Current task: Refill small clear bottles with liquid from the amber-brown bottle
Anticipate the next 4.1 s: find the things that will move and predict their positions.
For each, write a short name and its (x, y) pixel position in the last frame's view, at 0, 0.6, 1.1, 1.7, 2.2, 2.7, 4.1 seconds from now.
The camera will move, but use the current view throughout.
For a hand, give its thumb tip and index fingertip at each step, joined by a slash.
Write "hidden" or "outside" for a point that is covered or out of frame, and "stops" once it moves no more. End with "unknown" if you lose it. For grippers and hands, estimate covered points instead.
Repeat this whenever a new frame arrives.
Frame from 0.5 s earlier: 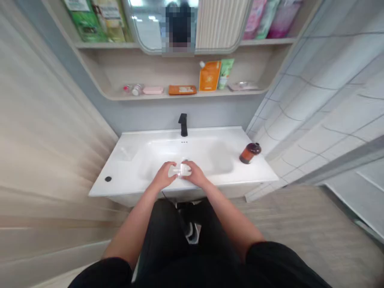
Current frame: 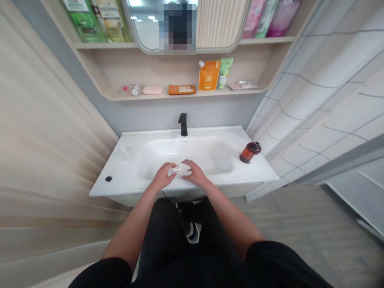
amber-brown bottle: (250, 152) (250, 152) (250, 152) (250, 152) (250, 152) (249, 152) (202, 229)
small black bottle cap: (109, 178) (109, 178) hidden hidden (109, 181) hidden (195, 235)
small clear bottle: (184, 170) (182, 169) (116, 163) (122, 164) stops
left hand: (175, 172)/(176, 168) (181, 173)/(173, 164) (123, 167)/(112, 162) (111, 176)/(103, 170) (113, 179)/(110, 176) unknown
right hand: (182, 177)/(181, 163) (179, 176)/(182, 163) (180, 174)/(180, 168) (192, 167)/(192, 164) (250, 162)/(275, 157) (241, 154)/(252, 150) (194, 240)/(196, 209)

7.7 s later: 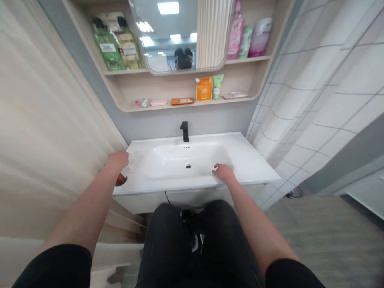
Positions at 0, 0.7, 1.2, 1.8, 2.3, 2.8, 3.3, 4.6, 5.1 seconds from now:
small clear bottle: (130, 166) (176, 163) (190, 164) (190, 166) (190, 165) (190, 166) (190, 166) (191, 163) (191, 162)
white pump top with tube: hidden (166, 158) (183, 161) (183, 162) (181, 162) (183, 162) (183, 163) (177, 160) (147, 170)
left hand: (131, 163)/(127, 162) (171, 161)/(168, 154) (185, 163)/(184, 160) (186, 164)/(185, 163) (183, 162)/(182, 158) (184, 163)/(185, 160) (185, 164)/(185, 161) (178, 159)/(178, 158) (152, 169)/(147, 169)
right hand: (214, 171)/(215, 168) (211, 172)/(211, 168) (187, 172)/(187, 158) (188, 173)/(187, 161) (187, 173)/(188, 161) (187, 174)/(187, 161) (187, 173)/(188, 161) (191, 169)/(192, 159) (190, 168)/(194, 160)

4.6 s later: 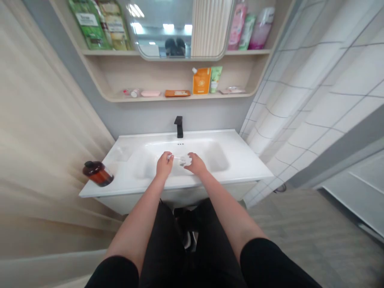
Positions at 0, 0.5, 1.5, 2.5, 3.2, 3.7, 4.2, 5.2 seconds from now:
amber-brown bottle: (98, 174) (98, 174) (98, 174) (98, 174) (98, 174) (99, 171) (98, 172) (179, 164)
small black bottle cap: (88, 165) (88, 165) (88, 165) (88, 165) (88, 165) (89, 165) (87, 166) (177, 158)
small clear bottle: (186, 161) (186, 160) (185, 159) (190, 153) (241, 156) stops
white pump top with tube: (170, 158) (138, 168) hidden hidden hidden hidden hidden hidden
left hand: (172, 156)/(172, 155) (143, 167)/(137, 167) (126, 173)/(122, 171) (154, 172)/(154, 168) (156, 174)/(154, 170) (117, 170)/(100, 168) (107, 167)/(86, 163) (178, 158)/(179, 153)
right hand: (185, 167)/(187, 156) (184, 165)/(189, 157) (182, 164)/(189, 156) (187, 158)/(193, 152) (233, 156)/(246, 156) (206, 167)/(205, 163) (195, 167)/(195, 165) (176, 172)/(179, 161)

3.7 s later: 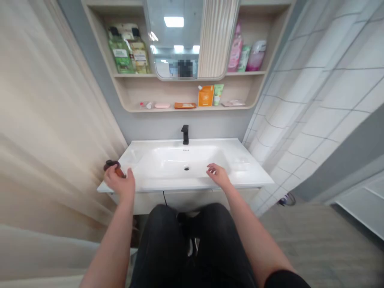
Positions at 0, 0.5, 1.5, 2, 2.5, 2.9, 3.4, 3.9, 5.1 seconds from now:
amber-brown bottle: (116, 170) (113, 171) (184, 168) stops
small black bottle cap: (109, 163) (106, 165) (182, 161) (180, 163) (180, 163) (180, 162) (180, 162) (179, 163) hidden
left hand: (131, 170)/(117, 166) (121, 167)/(106, 162) (184, 162)/(185, 158) (185, 164)/(182, 161) (186, 165)/(182, 160) (186, 165)/(181, 160) (186, 165)/(181, 160) (182, 163)/(181, 159) (117, 168)/(114, 170)
right hand: (208, 171)/(208, 168) (198, 171)/(198, 170) (181, 175)/(184, 165) (181, 176)/(181, 166) unknown

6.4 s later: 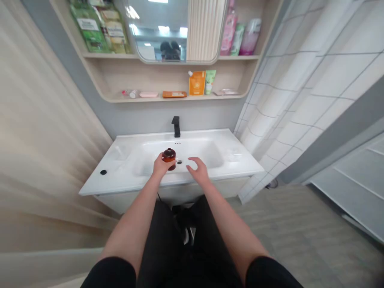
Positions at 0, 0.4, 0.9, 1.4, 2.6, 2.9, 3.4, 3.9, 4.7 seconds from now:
small clear bottle: (233, 157) (235, 156) (195, 154) (187, 162) stops
left hand: (176, 161)/(169, 155) (175, 161)/(167, 155) (174, 161)/(168, 155) (176, 165)/(171, 155) (173, 165)/(174, 155) stops
right hand: (189, 165)/(190, 159) (229, 156)/(243, 150) (196, 159)/(197, 148) (187, 167)/(188, 155) (188, 168)/(186, 156) stops

